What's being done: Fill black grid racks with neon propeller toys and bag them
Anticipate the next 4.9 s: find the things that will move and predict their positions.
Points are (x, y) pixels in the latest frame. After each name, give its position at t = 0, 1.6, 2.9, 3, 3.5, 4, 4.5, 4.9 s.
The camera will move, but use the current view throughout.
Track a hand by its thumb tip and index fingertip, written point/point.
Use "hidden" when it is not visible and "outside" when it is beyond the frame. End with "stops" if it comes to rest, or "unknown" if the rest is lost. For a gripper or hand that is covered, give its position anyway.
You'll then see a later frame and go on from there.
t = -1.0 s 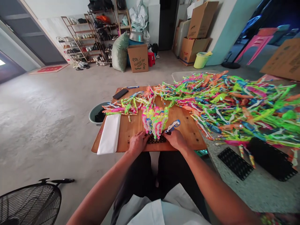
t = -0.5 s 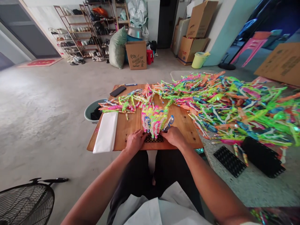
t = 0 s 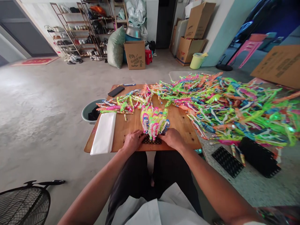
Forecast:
orange propeller toy: hidden (156, 114) (180, 121) (181, 118) (180, 133) (169, 133) (166, 132) (165, 131)
green propeller toy: hidden hidden (121, 109) (119, 107) (127, 127) (136, 129) (144, 131) (140, 128)
left hand: (146, 136)/(144, 137) (126, 121)/(129, 121) (127, 119)/(126, 114) (126, 119)/(123, 114) (134, 141)/(133, 139) (145, 141)/(144, 140) (148, 143)/(148, 142) (147, 140)/(146, 139)
right hand: (158, 135)/(160, 137) (163, 111)/(161, 112) (184, 131)/(184, 133) (184, 132)/(184, 133) (166, 144)/(167, 145) (159, 143)/(159, 142) (159, 142)/(159, 141) (159, 142)/(158, 140)

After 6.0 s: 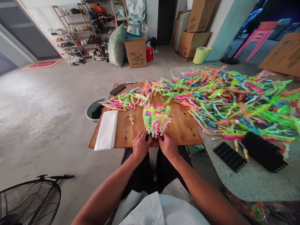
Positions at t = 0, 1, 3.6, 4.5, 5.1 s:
yellow propeller toy: hidden hidden (181, 121) (174, 124) (172, 129)
yellow-green propeller toy: hidden hidden (140, 113) (137, 118) (142, 123)
left hand: (149, 136)/(149, 136) (121, 103)/(124, 101) (143, 123)/(141, 127) (145, 133)/(143, 135) (146, 135)/(144, 136)
right hand: (159, 136)/(159, 136) (163, 111)/(162, 114) (181, 130)/(183, 133) (162, 135)/(164, 138) (160, 137)/(162, 139)

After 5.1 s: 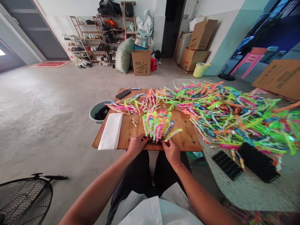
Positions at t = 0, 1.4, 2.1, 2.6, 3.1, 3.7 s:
yellow propeller toy: (173, 134) (165, 129) (166, 136) (166, 136) hidden hidden
yellow propeller toy: hidden hidden (137, 104) (135, 103) (136, 134) (149, 130)
yellow-green propeller toy: hidden hidden (150, 112) (149, 111) (181, 131) (162, 131)
left hand: (149, 139)/(147, 139) (150, 139)/(147, 141) (141, 113)/(137, 115) (135, 116)/(134, 119) (145, 144)/(142, 149) (150, 143)/(149, 144)
right hand: (162, 141)/(164, 143) (162, 138)/(163, 140) (156, 108)/(155, 111) (153, 107)/(153, 108) (168, 141)/(167, 144) (159, 143)/(159, 143)

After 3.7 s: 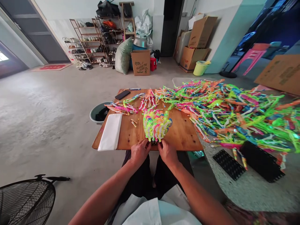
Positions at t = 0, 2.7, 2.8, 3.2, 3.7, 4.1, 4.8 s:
pink and white propeller toy: hidden hidden hidden (112, 103) (112, 103) (113, 101) (156, 138)
pink propeller toy: hidden hidden hidden (142, 107) (141, 107) (150, 98) (174, 131)
left hand: (149, 143)/(149, 145) (135, 111)/(134, 113) unknown
right hand: (159, 143)/(159, 143) (179, 127)/(180, 129) (173, 119)/(173, 121) (147, 105)/(143, 105) (146, 101)/(145, 104) (157, 101)/(156, 102) (178, 150)/(173, 155)

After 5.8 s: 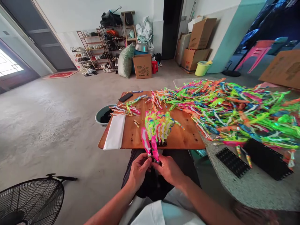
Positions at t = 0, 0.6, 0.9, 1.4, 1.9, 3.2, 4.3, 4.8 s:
pink and white propeller toy: (146, 142) (137, 135) (139, 134) (148, 134) (148, 130) (149, 130) (147, 131) (147, 131)
pink propeller toy: (155, 149) (182, 137) (176, 139) (169, 133) (169, 130) (167, 124) stops
left hand: (151, 159)/(151, 158) (148, 143)/(147, 146) (148, 145)/(147, 147) (150, 145)/(150, 145) (149, 143)/(149, 143) (151, 141)/(151, 143) (118, 133)/(120, 135) (116, 132)/(118, 135)
right hand: (152, 163)/(150, 162) (169, 144)/(168, 143) (168, 144)/(167, 144) (166, 143)/(166, 144) (164, 142)/(165, 143) (164, 134)/(165, 136) (164, 149)/(165, 152) (162, 152)/(164, 156)

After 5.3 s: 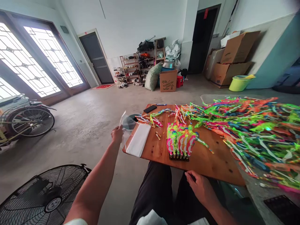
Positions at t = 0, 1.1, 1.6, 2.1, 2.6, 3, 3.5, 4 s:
clear plastic bag: (126, 125) (154, 162) (163, 160) (165, 160) (168, 174) (175, 179) (182, 182) (185, 181)
left hand: (123, 124)/(124, 127) (163, 179)/(167, 182) (171, 180)/(168, 188) (173, 183)/(170, 190) (160, 151)/(154, 137) (158, 152)/(158, 153) (161, 167)/(157, 170) (167, 184)/(159, 185)
right hand: (186, 173)/(186, 178) (171, 171)/(171, 177) (175, 175)/(173, 178) (180, 176)/(181, 188) (182, 199)/(185, 204) (203, 200)/(198, 201) (193, 184)/(195, 179) (176, 182)/(175, 187)

